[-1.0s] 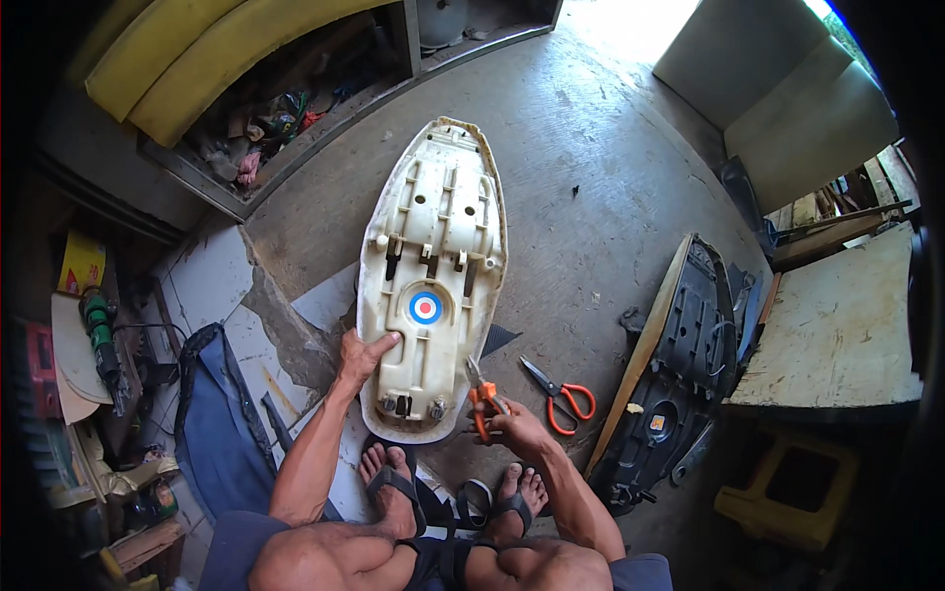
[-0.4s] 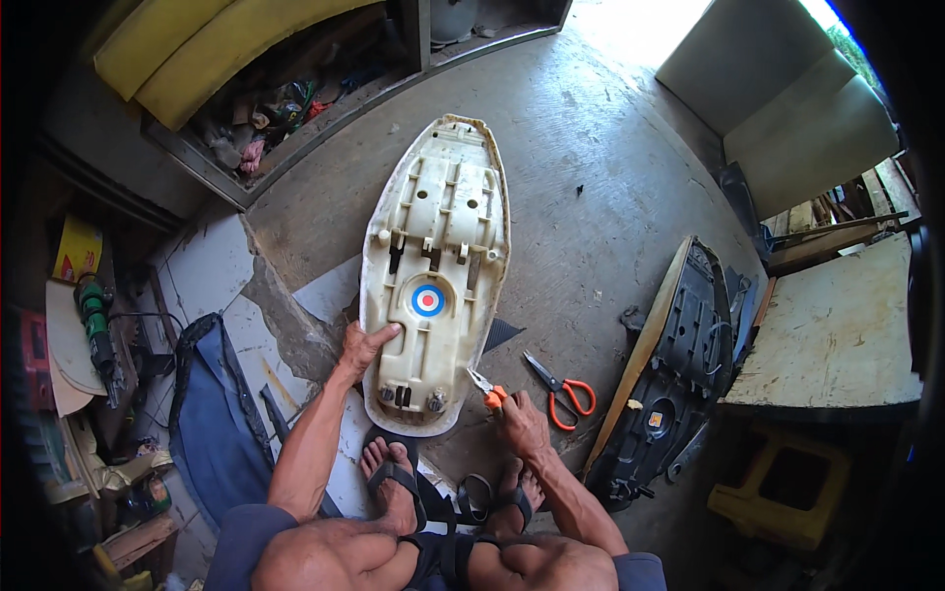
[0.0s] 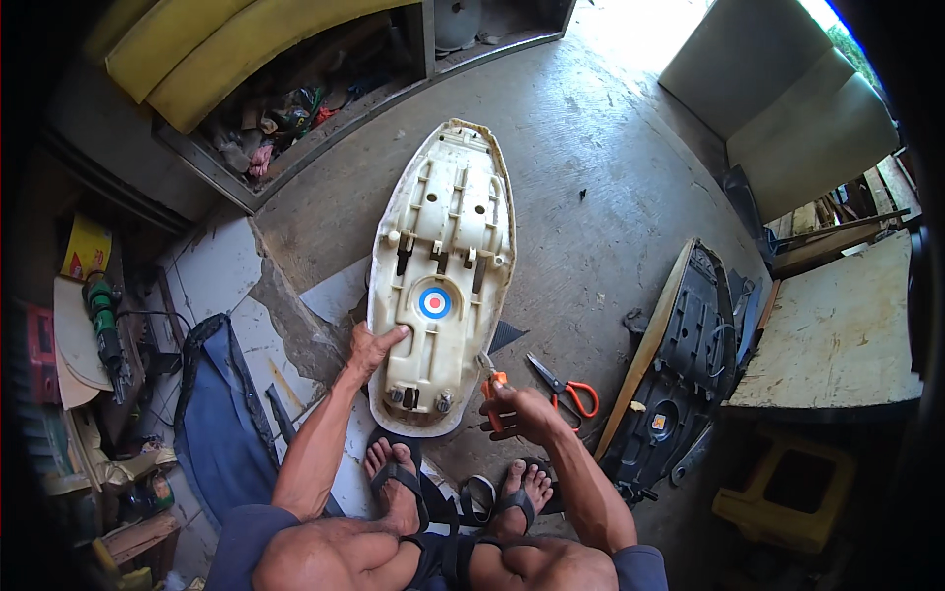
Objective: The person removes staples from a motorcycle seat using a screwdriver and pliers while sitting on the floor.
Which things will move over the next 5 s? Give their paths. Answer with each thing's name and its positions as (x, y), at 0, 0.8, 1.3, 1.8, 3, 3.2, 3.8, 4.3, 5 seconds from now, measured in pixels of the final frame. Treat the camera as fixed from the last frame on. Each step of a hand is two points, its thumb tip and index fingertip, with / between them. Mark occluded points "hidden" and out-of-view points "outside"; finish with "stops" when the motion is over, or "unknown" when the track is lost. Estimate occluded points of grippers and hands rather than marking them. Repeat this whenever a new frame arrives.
orange-handled pliers: (492, 384) (496, 374) (495, 380) (502, 379) (495, 365) (501, 362) (503, 356) (505, 349) (504, 333)
right hand: (495, 385)/(487, 405) (496, 380)/(488, 391) (495, 382)/(489, 399) (500, 391)/(510, 389) (506, 353)/(490, 371) (511, 352)/(496, 369) (507, 348)/(496, 364) (501, 354)/(501, 370) (501, 339)/(512, 346)

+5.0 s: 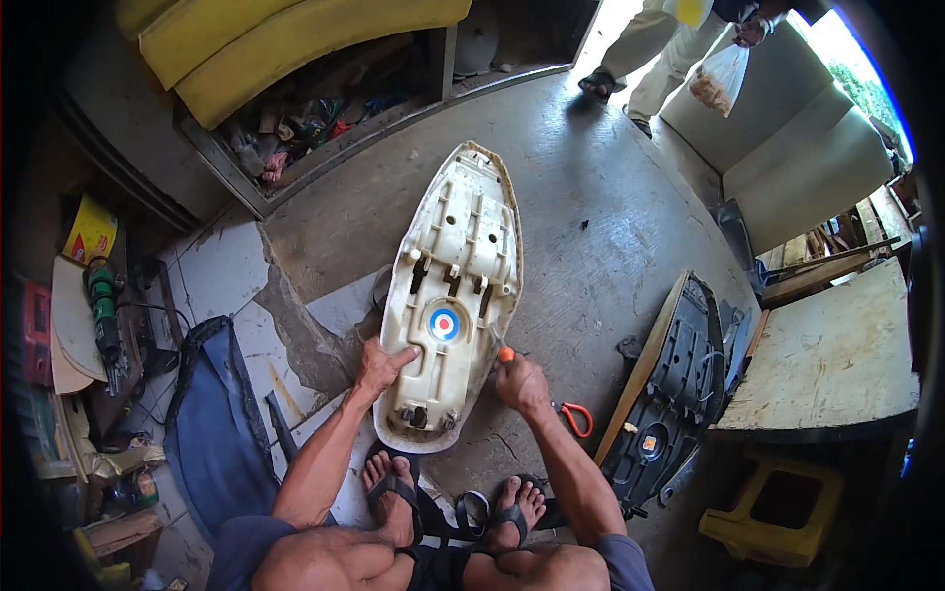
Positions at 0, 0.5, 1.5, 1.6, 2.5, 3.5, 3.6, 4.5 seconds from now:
cream motorcycle seat base: (452, 294) (453, 298) (442, 318) (438, 319) (409, 374) stops
orange-handled pliers: (505, 355) (507, 353) (479, 395) (499, 389) (591, 371) stops
orange-handled scissors: (564, 411) (564, 411) (564, 411) (564, 411) (557, 402) (579, 377) (579, 372) (567, 381)
left hand: (419, 353)/(413, 339) (419, 353)/(412, 338) (377, 371)/(371, 344) (375, 371)/(369, 343) (312, 419)/(310, 399) (312, 409)/(305, 390) stops
right hand: (501, 361)/(511, 368) (499, 361)/(512, 365) (486, 392)/(469, 402) (489, 390)/(483, 398) (546, 383)/(550, 385) (537, 368)/(541, 373) (541, 370)/(543, 375) (518, 381)/(525, 386)

